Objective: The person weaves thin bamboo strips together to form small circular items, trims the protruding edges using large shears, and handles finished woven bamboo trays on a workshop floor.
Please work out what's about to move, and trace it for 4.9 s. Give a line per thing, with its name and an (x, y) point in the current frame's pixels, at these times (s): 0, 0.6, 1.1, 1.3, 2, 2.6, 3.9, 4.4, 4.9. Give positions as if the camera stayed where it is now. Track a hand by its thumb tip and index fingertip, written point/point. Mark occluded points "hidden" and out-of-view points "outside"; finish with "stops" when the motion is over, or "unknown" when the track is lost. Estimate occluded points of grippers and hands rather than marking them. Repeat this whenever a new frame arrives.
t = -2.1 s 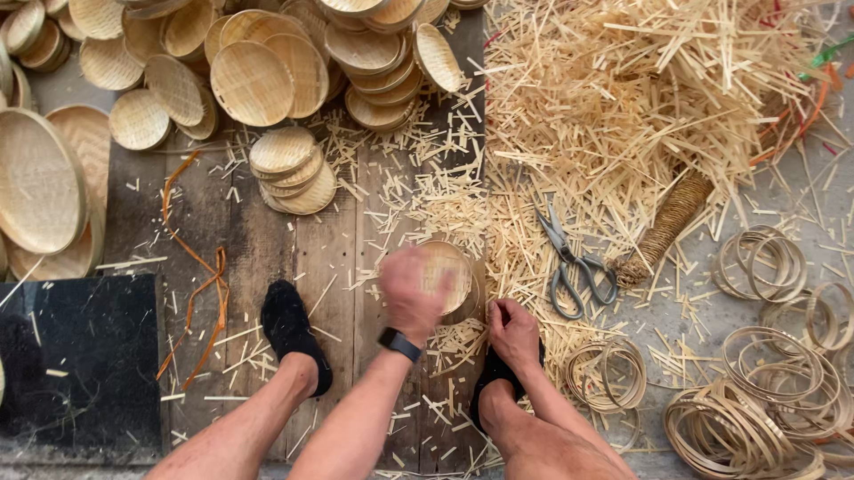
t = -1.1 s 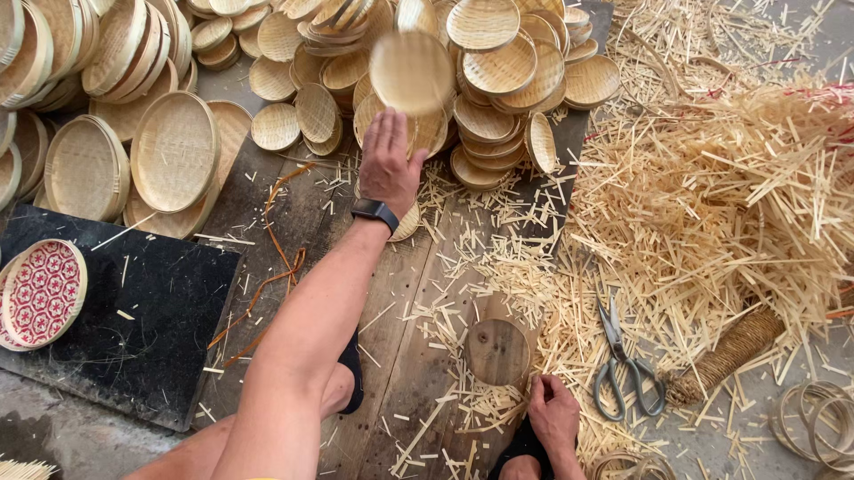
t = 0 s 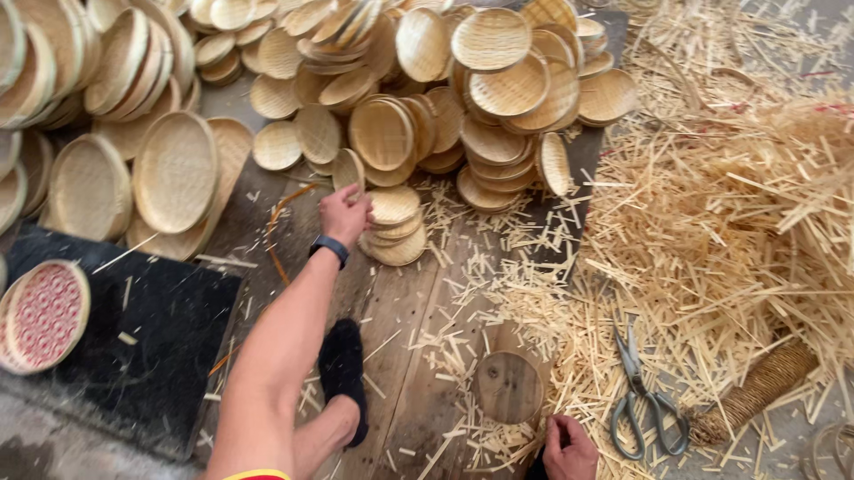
large metal shears: (640, 397) (640, 397) (640, 397) (640, 397) (640, 397) (640, 397) (716, 461) (448, 404) (295, 356)
stack of woven bamboo mats: hidden outside outside outside outside (217, 330) hidden (265, 313) (269, 329)
small round bamboo tray: (348, 173) (359, 192) stops
orange binding string: hidden hidden outside outside (126, 420) (224, 334) hidden (293, 339) (293, 363)
left hand: (366, 194)/(359, 184) outside outside outside outside (236, 299)/(236, 300) unknown
right hand: (551, 420)/(555, 416) (541, 391)/(544, 390) unknown

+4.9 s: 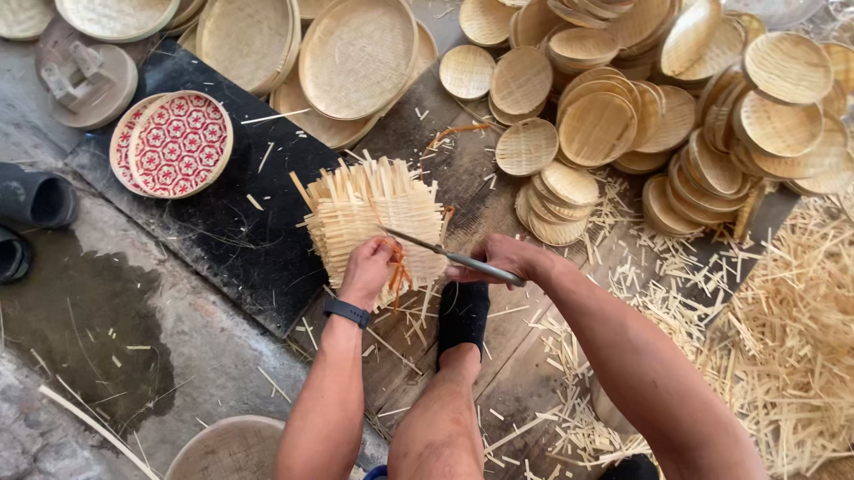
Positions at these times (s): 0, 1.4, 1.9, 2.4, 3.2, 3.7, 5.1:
large metal shears: (456, 259) (711, 464) (704, 451) stops
stack of woven bamboo mats: (374, 227) hidden hidden (361, 210) stops
round wooden mold disc: (614, 357) (614, 357) (593, 370) (587, 354) hidden hidden hidden
woven bamboo piece: hidden hidden hidden (564, 200) (603, 350) (608, 355) (615, 375)
orange binding string: (396, 267) (402, 304) stops
right hand: (447, 273)/(481, 281) (677, 478)/outside (600, 402)/(598, 398) (602, 380)/(603, 378) (608, 372)/(609, 365) (615, 376)/(611, 372) outside

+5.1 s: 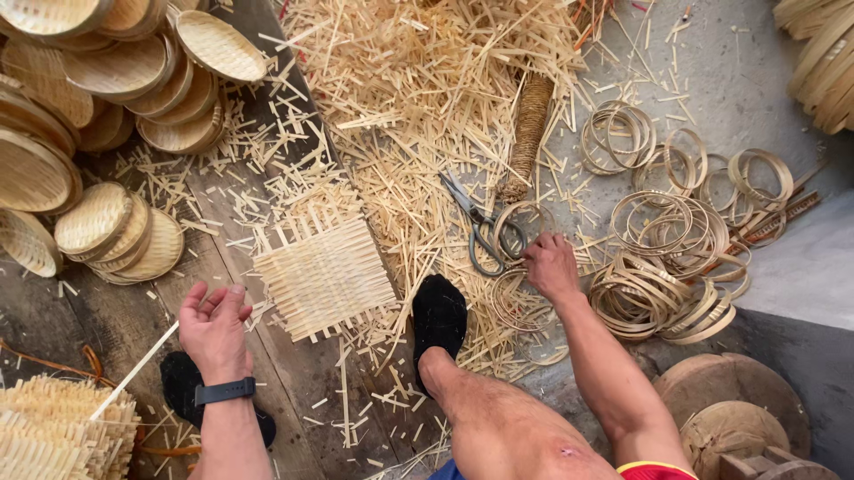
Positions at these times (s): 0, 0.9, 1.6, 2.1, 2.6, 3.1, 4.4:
thin bamboo ring: (523, 296) outside (303, 470) (252, 421) (269, 391) (319, 298) (336, 292)
left hand: (239, 291)/(208, 286) (251, 315)/(320, 352) (243, 302)/(282, 338) (238, 308)/(249, 328) (236, 299)/(260, 319) (297, 292)/(290, 279) (320, 299)/(308, 293)
right hand: (528, 263)/(526, 256) (335, 368)/(332, 350) (275, 362)/(270, 334) (305, 284)/(326, 310) (327, 274)/(332, 306) (363, 269)/(369, 262) (371, 262)/(375, 255)

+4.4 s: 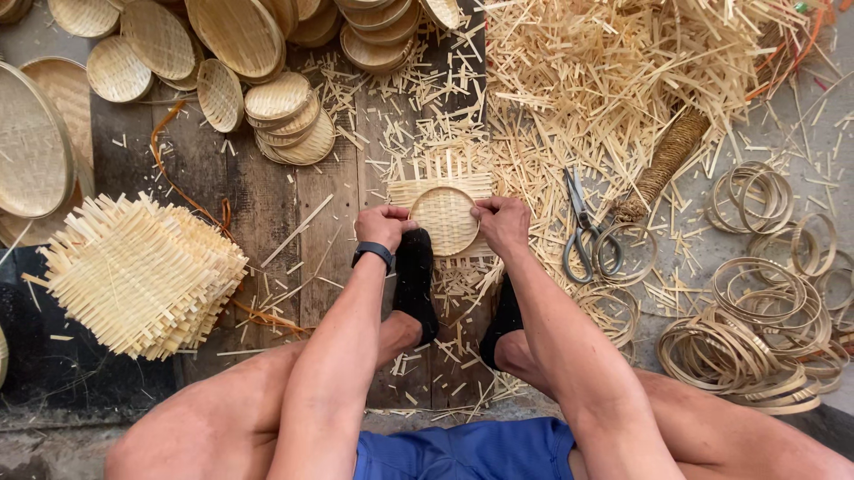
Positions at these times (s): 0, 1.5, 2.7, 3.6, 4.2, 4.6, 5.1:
large metal shears: (584, 229) (584, 229) (584, 229) (584, 229) (576, 228) (570, 239) (541, 215)
round wooden mold disc: hidden hidden hidden (432, 198) (452, 220) (453, 205) (461, 204)
woven bamboo piece: (443, 213) (440, 217) (445, 216) (440, 194) (462, 211) (460, 192) (466, 193)
thin bamboo ring: (444, 220) (443, 225) (444, 223) (432, 198) (452, 220) (453, 205) (461, 204)
thin bamboo ring: (623, 253) (623, 253) (623, 253) (613, 251) (654, 274) stops
left hand: (413, 225)/(405, 216) (411, 223)/(405, 217) (447, 189)/(440, 191) (431, 225)/(435, 217) (463, 241)/(456, 204) (455, 220)/(468, 184) (448, 219)/(466, 192)
right hand: (475, 209)/(479, 205) (474, 213)/(476, 208) (478, 215)/(480, 218) (602, 216)/(610, 214) (570, 257)/(594, 236) (573, 270)/(586, 259) (540, 236)/(563, 218)

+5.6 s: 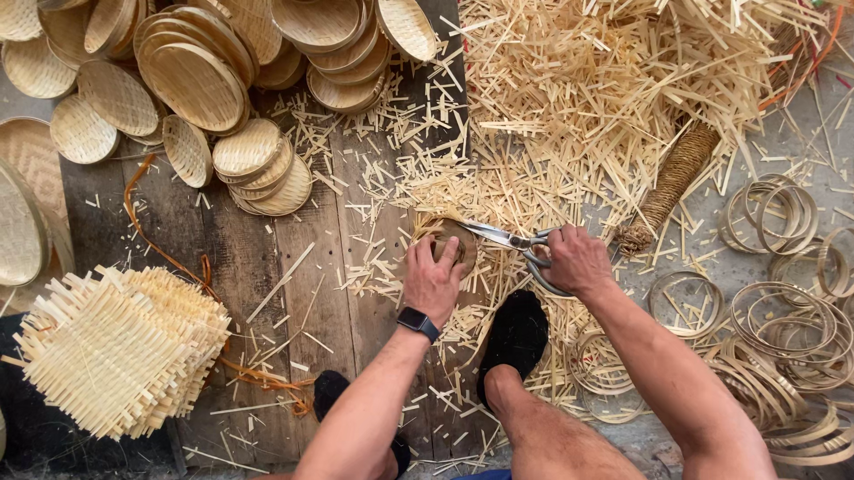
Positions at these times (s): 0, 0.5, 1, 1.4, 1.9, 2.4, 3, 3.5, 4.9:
large metal shears: (520, 244) (515, 241) (496, 242) (490, 242) (488, 248) (493, 249) (500, 246) (515, 238) (564, 217)
round wooden mold disc: (446, 248) (444, 253) (440, 256) (439, 260) (433, 257) (433, 263) (432, 264) (433, 265) (448, 257)
woven bamboo piece: (446, 243) (444, 249) (440, 252) (439, 256) (432, 255) (433, 261) (432, 261) (433, 264) (447, 257)
thin bamboo ring: (446, 248) (444, 253) (440, 256) (439, 260) (433, 257) (433, 263) (432, 264) (433, 265) (448, 257)
left hand: (462, 268)/(454, 237) (436, 268)/(440, 232) (448, 268)/(427, 235) (440, 275)/(436, 244) (448, 273)/(446, 243) (448, 281)/(443, 247) (436, 281)/(429, 245) (425, 282)/(443, 256) (431, 279)/(434, 276)
right hand: (542, 250)/(560, 242) (522, 254)/(549, 237) (509, 258)/(533, 241) (507, 253)/(533, 239) (502, 253)/(525, 238) (509, 255)/(528, 242) (522, 255)/(542, 238) (533, 247)/(552, 246) (471, 273)/(472, 278)

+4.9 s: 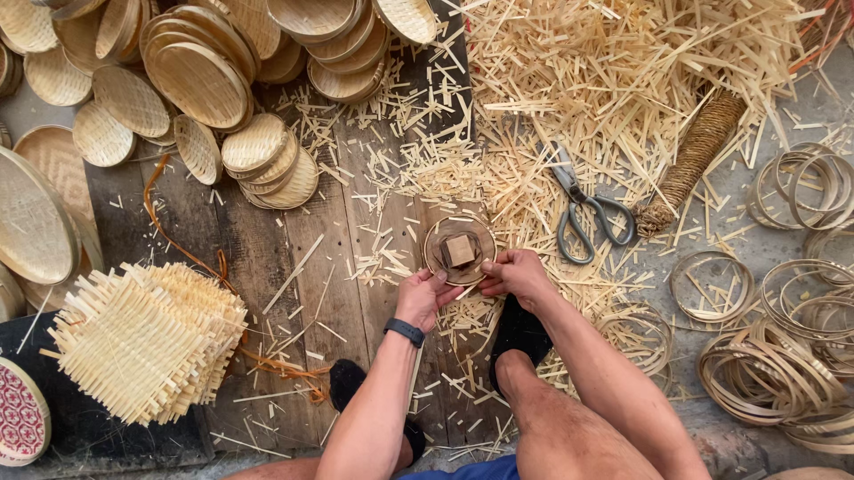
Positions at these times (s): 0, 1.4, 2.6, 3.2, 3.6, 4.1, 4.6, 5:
round wooden mold disc: (459, 249) (471, 255) (441, 240) hidden hidden hidden hidden hidden
woven bamboo piece: (459, 249) (186, 20) (196, 22) stops
woven bamboo piece: hidden (102, 350) (124, 347) (375, 259) (446, 250) (446, 246) (435, 240) (439, 245)
thin bamboo ring: (713, 287) (713, 287) (713, 287) (713, 287) (713, 287) (713, 287) (714, 276) (750, 267)
left hand: (443, 272)/(447, 268) (277, 163)/(306, 176) (113, 374)/(101, 382) (331, 262)/(327, 260) (415, 255)/(390, 237) (417, 254)/(405, 245) (399, 244)/(368, 229) (380, 234)/(352, 214)
right hand: (482, 264)/(484, 270) (487, 251)/(482, 250) (475, 251)/(473, 260) (490, 235)/(472, 236) (480, 246)/(481, 239) (490, 242)/(494, 233) (670, 265)/(699, 267) (731, 254)/(729, 256)

